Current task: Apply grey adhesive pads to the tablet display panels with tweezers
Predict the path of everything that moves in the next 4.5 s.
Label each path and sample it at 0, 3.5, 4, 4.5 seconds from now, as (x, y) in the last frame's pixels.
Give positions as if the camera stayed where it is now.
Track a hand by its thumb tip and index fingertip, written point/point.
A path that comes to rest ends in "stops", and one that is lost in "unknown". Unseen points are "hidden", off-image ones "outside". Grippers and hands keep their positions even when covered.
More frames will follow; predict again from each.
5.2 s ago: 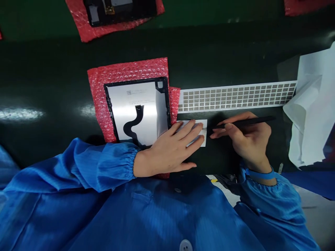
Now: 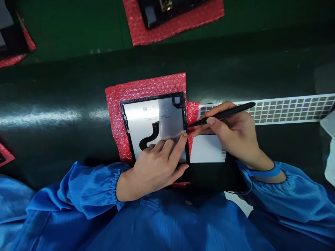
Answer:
black tweezers: (222, 114) hidden (260, 119) (275, 113)
display panel on red bubble wrap: hidden outside (100, 104) (159, 145)
left hand: (185, 160)/(184, 134) outside (41, 148)/outside (138, 161)/(125, 136)

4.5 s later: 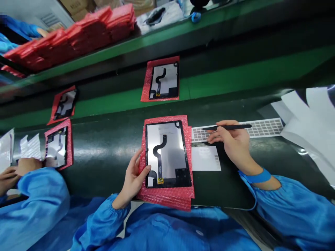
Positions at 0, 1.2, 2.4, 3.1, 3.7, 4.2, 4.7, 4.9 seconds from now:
black tweezers: (228, 127) (215, 131) (204, 127) (195, 128) (197, 128) (237, 136) (241, 151) (241, 151)
display panel on red bubble wrap: (166, 153) (162, 139) stops
small grey adhesive pad: hidden hidden (189, 140) (181, 143) hidden hidden (179, 144) (179, 144)
left hand: (151, 164)/(145, 147) (195, 164)/(197, 150) (190, 172)/(188, 158) (185, 166)/(185, 150) (187, 165)/(183, 145) (184, 163)/(179, 143) (209, 195)/(215, 165) (209, 194)/(215, 166)
right hand: (213, 124)/(218, 123) (201, 135)/(204, 133) (196, 129)/(198, 129) (185, 135)/(189, 133) (185, 135)/(189, 133) (221, 140)/(223, 136) (223, 154)/(226, 150) (224, 155)/(225, 149)

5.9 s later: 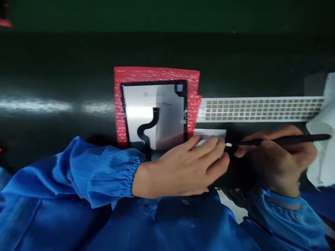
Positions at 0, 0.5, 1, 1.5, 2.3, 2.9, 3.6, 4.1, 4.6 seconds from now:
black tweezers: (280, 140) (156, 104) (147, 99) (146, 98) (145, 97) (229, 95) (265, 95) (249, 96) (253, 91)
display panel on red bubble wrap: (155, 120) (155, 120) (155, 120) (155, 120) (155, 120) (150, 128) outside hidden hidden
small grey adhesive pad: (185, 121) hidden hidden hidden hidden hidden (187, 1) hidden hidden
small grey adhesive pad: (229, 144) (123, 116) (125, 113) (124, 112) (122, 111) (128, 114) outside hidden hidden
left hand: (207, 182)/(220, 153) (152, 155)/(162, 130) (152, 154)/(161, 134) (152, 153)/(160, 134) (150, 151)/(154, 138) (122, 122)/(114, 129) outside (199, 102)/(199, 73) (200, 145)/(206, 110)
right hand: (254, 136)/(259, 138) (138, 109)/(142, 107) (135, 104)/(138, 102) (136, 103)/(136, 101) (136, 104)/(134, 100) (213, 88)/(216, 88) (238, 97)/(241, 95) (224, 100)/(229, 96) (227, 94)/(231, 93)

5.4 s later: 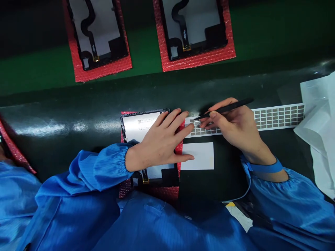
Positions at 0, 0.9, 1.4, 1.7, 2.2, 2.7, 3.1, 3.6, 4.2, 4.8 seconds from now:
black tweezers: (224, 109) (235, 106) (239, 104) (238, 108) (193, 122) (192, 123) (192, 122) (193, 122) (249, 161) (246, 160)
display panel on red bubble wrap: (193, 22) (156, 8) (146, 150) (148, 147) (143, 140) stops
small grey adhesive pad: (192, 121) hidden hidden hidden (167, 136) stops
left hand: (195, 160)/(193, 129) outside (122, 163)/(112, 150) (127, 166)/(123, 154) (163, 164)/(163, 151) (170, 159)/(170, 140) (171, 160)/(170, 140) (171, 159)/(169, 137) (179, 165)/(179, 145) (202, 192)/(206, 165)
right hand: (204, 111)/(209, 110) (214, 107)/(220, 106) (217, 105)/(225, 102) (216, 109)/(224, 105) (181, 125)/(186, 122) (179, 128)/(181, 125) (178, 127)/(181, 124) (177, 127)/(183, 123) (226, 159)/(231, 156) (223, 159)/(227, 155)

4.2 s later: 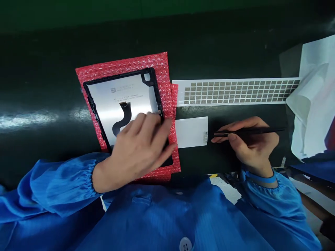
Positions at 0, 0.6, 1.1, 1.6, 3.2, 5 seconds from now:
black tweezers: (249, 131) (244, 131) (244, 128) (240, 115) (112, 87) (226, 95)
display panel on red bubble wrap: (127, 112) (127, 112) (127, 112) (127, 112) (127, 112) (99, 40)
small grey adhesive pad: hidden hidden (207, 133) (198, 129) (98, 112) hidden
left hand: (173, 143)/(173, 120) (196, 168)/(200, 142) (195, 166)/(201, 142) (179, 169)/(177, 146) unknown
right hand: (224, 132)/(228, 129) (220, 132)/(224, 128) (221, 131)/(225, 128) (219, 115)/(227, 113) (107, 98)/(105, 96) (219, 87)/(212, 95)

